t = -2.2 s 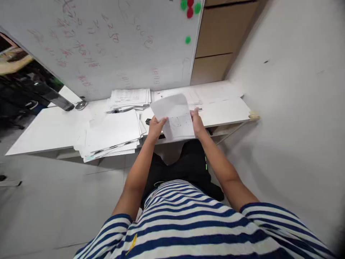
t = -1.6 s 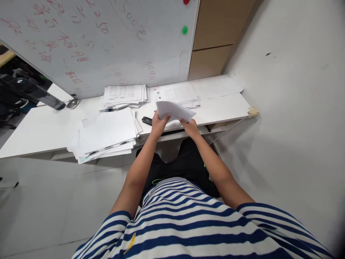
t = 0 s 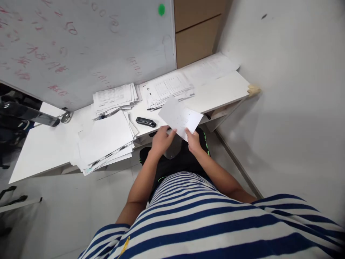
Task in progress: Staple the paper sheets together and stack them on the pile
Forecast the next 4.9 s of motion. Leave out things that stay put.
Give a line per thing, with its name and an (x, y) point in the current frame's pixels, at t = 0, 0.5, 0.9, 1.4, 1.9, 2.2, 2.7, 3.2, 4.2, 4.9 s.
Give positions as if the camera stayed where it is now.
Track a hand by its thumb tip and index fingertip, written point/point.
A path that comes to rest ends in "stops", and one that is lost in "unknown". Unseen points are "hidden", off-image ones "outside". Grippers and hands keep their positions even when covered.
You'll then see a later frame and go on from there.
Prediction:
black stapler: (146, 122) (150, 122) (150, 122) (150, 121) (151, 123) (153, 123) (148, 122) (149, 123) (146, 123) (141, 123)
paper sheets with a diagram: (181, 117) (185, 132) (173, 129) (174, 131) (168, 131) (168, 132) (168, 132) (168, 133) (177, 131) hidden
left hand: (174, 129)/(171, 126) (152, 124)/(151, 118) (154, 125)/(152, 118) (153, 123)/(151, 118) (156, 126)/(153, 120) (156, 108)/(154, 116) (159, 111)/(158, 118) (144, 114)/(148, 122) (143, 117)/(147, 122) (144, 118)/(148, 122)
right hand: (184, 128)/(184, 128) (194, 138)/(193, 138) (183, 135)/(182, 136) (185, 136)/(184, 136) (177, 135)/(178, 137) (178, 137)/(178, 137) (177, 138)/(176, 139) (179, 137)/(179, 139) (192, 136)/(192, 134) unknown

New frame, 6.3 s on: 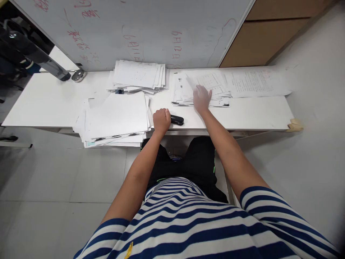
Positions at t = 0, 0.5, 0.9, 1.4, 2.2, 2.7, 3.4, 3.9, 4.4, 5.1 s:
paper sheets with a printed table: (202, 84) (202, 84) (200, 86) (194, 120) (201, 107) (202, 109) (195, 108) (210, 134) (203, 134) (189, 129)
left hand: (167, 110)/(168, 116) (167, 109)/(168, 116) (165, 108)/(166, 114) (176, 118)/(170, 112) (200, 110)/(198, 106) (196, 115)/(194, 114) (197, 122)/(195, 118) (177, 123)/(173, 110) (170, 120)/(170, 114) (173, 121)/(171, 115)
right hand: (195, 88)/(195, 86) (196, 89)/(193, 87) (202, 89)/(197, 95) (222, 107)/(233, 119) (214, 113)/(212, 107) (205, 119)/(203, 117) (209, 132)/(205, 131) (220, 145)/(219, 142) (216, 145)/(215, 140) (205, 130)/(202, 130)

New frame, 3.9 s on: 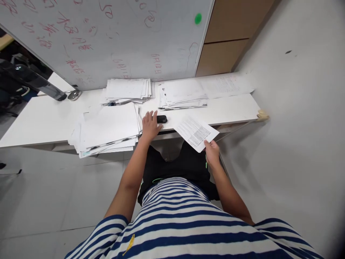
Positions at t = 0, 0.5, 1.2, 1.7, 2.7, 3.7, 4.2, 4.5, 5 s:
black stapler: (158, 119) (157, 122) (156, 123) (160, 121) (157, 122) (151, 118) stops
paper sheets with a printed table: (195, 132) (187, 132) (174, 128) (175, 126) (179, 128) (139, 91) (122, 88) stops
left hand: (164, 125)/(159, 115) (158, 124)/(158, 118) (161, 123)/(159, 119) (167, 108)/(168, 110) (156, 114)/(158, 119) stops
right hand: (204, 140)/(204, 138) (200, 139)/(200, 136) (188, 127)/(187, 128) (190, 128)/(189, 127) (193, 134)/(192, 135) (155, 92)/(157, 96) (164, 97)/(166, 93) (178, 101)/(184, 95) (184, 97)/(187, 95)

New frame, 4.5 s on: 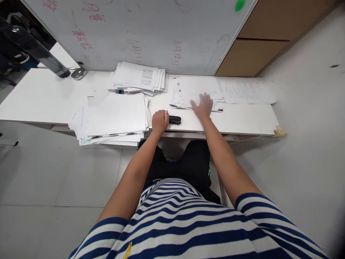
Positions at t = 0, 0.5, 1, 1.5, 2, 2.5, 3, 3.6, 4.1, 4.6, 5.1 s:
plain white paper sheets: (197, 91) (199, 88) (201, 86) (198, 90) (200, 84) (198, 117) (202, 123) (199, 121) (200, 117) (205, 109) (199, 111)
left hand: (166, 111)/(167, 117) (166, 111)/(166, 117) (166, 111)/(166, 117) (166, 111)/(167, 117) (165, 111)/(165, 117) (182, 115)/(181, 108) (190, 127)/(189, 123) (187, 123)/(185, 120) (191, 115)/(186, 112) (199, 117)/(196, 115) (198, 121)/(194, 120)
right hand: (192, 100)/(200, 94) (200, 96)/(203, 94) (198, 95)/(203, 86) (195, 95)/(196, 95) (203, 95)/(201, 93) (225, 116)/(216, 120) (210, 131)/(207, 126) (202, 130)/(203, 127) (204, 122)/(198, 120) (208, 117)/(205, 114) (204, 130)/(203, 125)

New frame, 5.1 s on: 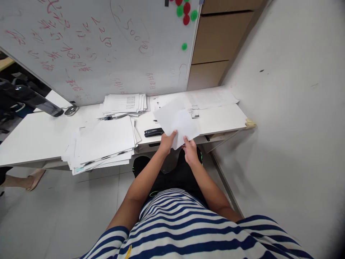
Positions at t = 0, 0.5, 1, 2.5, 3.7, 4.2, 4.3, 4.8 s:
plain white paper sheets: (176, 122) (189, 146) (180, 142) (175, 145) (176, 138) (130, 107) (124, 103) (122, 104)
left hand: (177, 129)/(175, 129) (157, 133)/(152, 130) (157, 135)/(155, 130) (166, 123)/(164, 123) (153, 129)/(153, 134) stops
right hand: (185, 136)/(185, 132) (201, 150)/(200, 148) (195, 141)/(193, 140) (189, 146)/(188, 148) (193, 139)/(192, 138) unknown

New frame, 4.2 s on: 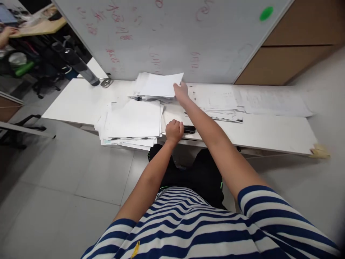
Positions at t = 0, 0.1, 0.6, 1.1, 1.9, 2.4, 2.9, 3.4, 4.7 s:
plain white paper sheets: (166, 92) (160, 85) (157, 85) stops
paper sheets with faint print: (218, 99) (218, 99) (218, 99) (215, 95) (223, 111) (232, 121) (244, 129) (230, 138) (226, 130)
left hand: (181, 123)/(181, 127) (181, 123)/(181, 128) (181, 122)/(180, 127) (181, 122)/(180, 127) (189, 118)/(188, 116) (218, 139)/(211, 120) (241, 145)/(229, 145) (229, 129)/(211, 133) (203, 128)/(201, 131)

